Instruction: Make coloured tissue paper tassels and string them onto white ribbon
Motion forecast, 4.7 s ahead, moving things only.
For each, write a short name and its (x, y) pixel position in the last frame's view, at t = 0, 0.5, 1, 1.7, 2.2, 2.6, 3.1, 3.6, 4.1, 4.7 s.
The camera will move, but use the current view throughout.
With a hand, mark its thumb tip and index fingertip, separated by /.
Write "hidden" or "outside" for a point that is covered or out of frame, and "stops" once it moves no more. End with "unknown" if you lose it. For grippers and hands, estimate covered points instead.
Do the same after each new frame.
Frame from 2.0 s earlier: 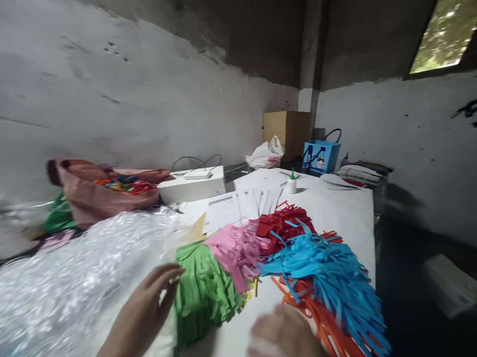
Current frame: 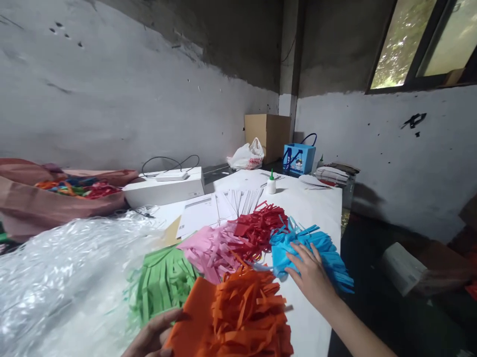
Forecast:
stack of orange fringed tissue paper: (240, 326) (209, 355) outside outside outside outside outside outside outside outside
right hand: (287, 268)/(282, 259) outside outside outside outside outside outside outside outside outside

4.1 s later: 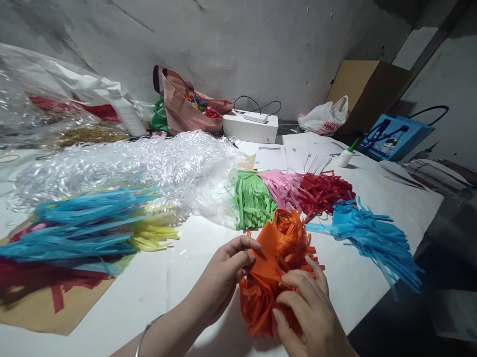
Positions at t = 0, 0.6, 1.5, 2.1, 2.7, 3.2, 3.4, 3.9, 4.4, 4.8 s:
left hand: (255, 260)/(258, 250) (256, 262)/(260, 251) (256, 264)/(260, 252) (258, 258)/(260, 256) (269, 267)/(269, 255) (264, 265)/(267, 266) (256, 255)/(254, 269) (259, 254)/(254, 270) (258, 257)/(255, 272) (258, 259)/(256, 273)
right hand: (286, 306)/(280, 310) (286, 308)/(281, 310) (280, 303)/(279, 306) (287, 292)/(284, 305) (293, 271)/(291, 284) (298, 245)/(295, 254) (295, 255)/(287, 247) (266, 296)/(268, 290) (269, 284)/(266, 289) (268, 283)/(265, 290)

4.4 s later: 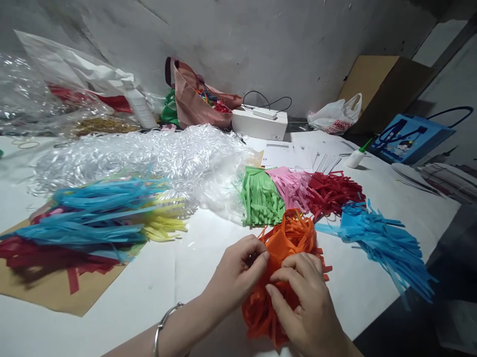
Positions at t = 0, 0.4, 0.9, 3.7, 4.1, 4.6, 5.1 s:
stack of orange fringed tissue paper: (283, 271) (284, 271) (283, 272) (347, 272) (359, 274) stops
single orange fringed tissue sheet: hidden hidden hidden outside outside outside (196, 287)
left hand: (267, 254)/(263, 269) (266, 256)/(264, 270) (270, 255)/(265, 270) (327, 236)/(316, 223) outside/(381, 329) outside (91, 288)/(136, 264)
right hand: (278, 282)/(274, 287) (277, 281)/(274, 288) (285, 274)/(280, 284) outside outside (266, 301)/(252, 308) (253, 329)/(226, 316)

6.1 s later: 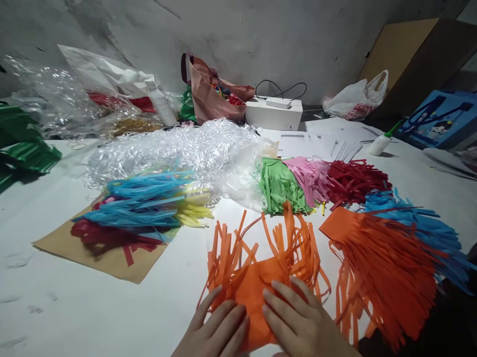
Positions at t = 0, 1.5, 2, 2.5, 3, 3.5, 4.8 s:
single orange fringed tissue sheet: (259, 293) (262, 298) (263, 298) (263, 299) (264, 301) (262, 304) (254, 305)
left hand: (239, 333)/(249, 325) (250, 341)/(263, 338) (252, 342)/(261, 345) (258, 344)/(264, 350) (256, 337)/(268, 349) (242, 327)/(259, 324) (208, 291)/(223, 285)
right hand: outside/(264, 310) (289, 325)/(277, 338) (287, 321)/(289, 342) (287, 319)/(289, 342) (272, 345)/(289, 342) (284, 320)/(270, 321) (278, 298)/(269, 288)

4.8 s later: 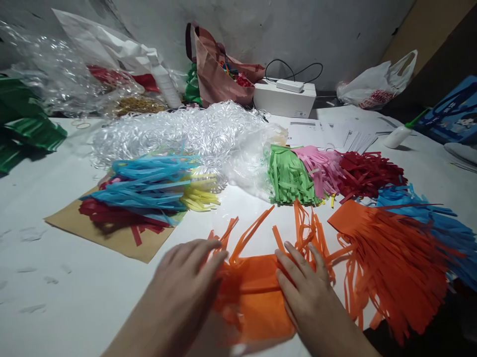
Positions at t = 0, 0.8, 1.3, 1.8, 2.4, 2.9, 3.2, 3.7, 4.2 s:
single orange fringed tissue sheet: (259, 290) (275, 290) (266, 286) (267, 289) (264, 288) (266, 291) (266, 288) (260, 290) (258, 290)
left hand: (215, 274)/(230, 269) (242, 286)/(257, 281) (253, 289)/(257, 294) (238, 276)/(240, 293) (247, 275)/(253, 281) (248, 296)/(250, 302) (242, 279)/(244, 294) (245, 290)/(254, 291) (246, 290)/(253, 293)
right hand: (284, 285)/(275, 275) (357, 257)/(349, 241) (288, 300)/(268, 289) (293, 267)/(290, 278) (276, 283)/(271, 294) (292, 286)/(281, 290) (289, 269)/(287, 276) (272, 284)/(267, 298) (272, 287)/(267, 303)

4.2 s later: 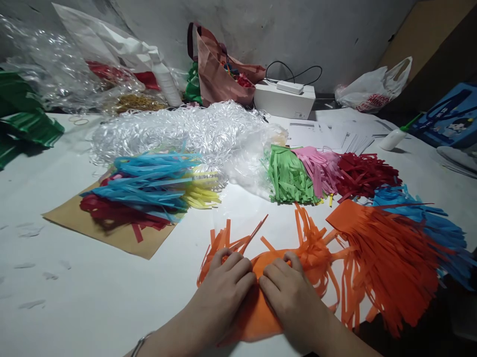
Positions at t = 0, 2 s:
single orange fringed tissue sheet: (259, 286) (266, 249)
left hand: (247, 285)/(253, 288) (250, 259)/(258, 250)

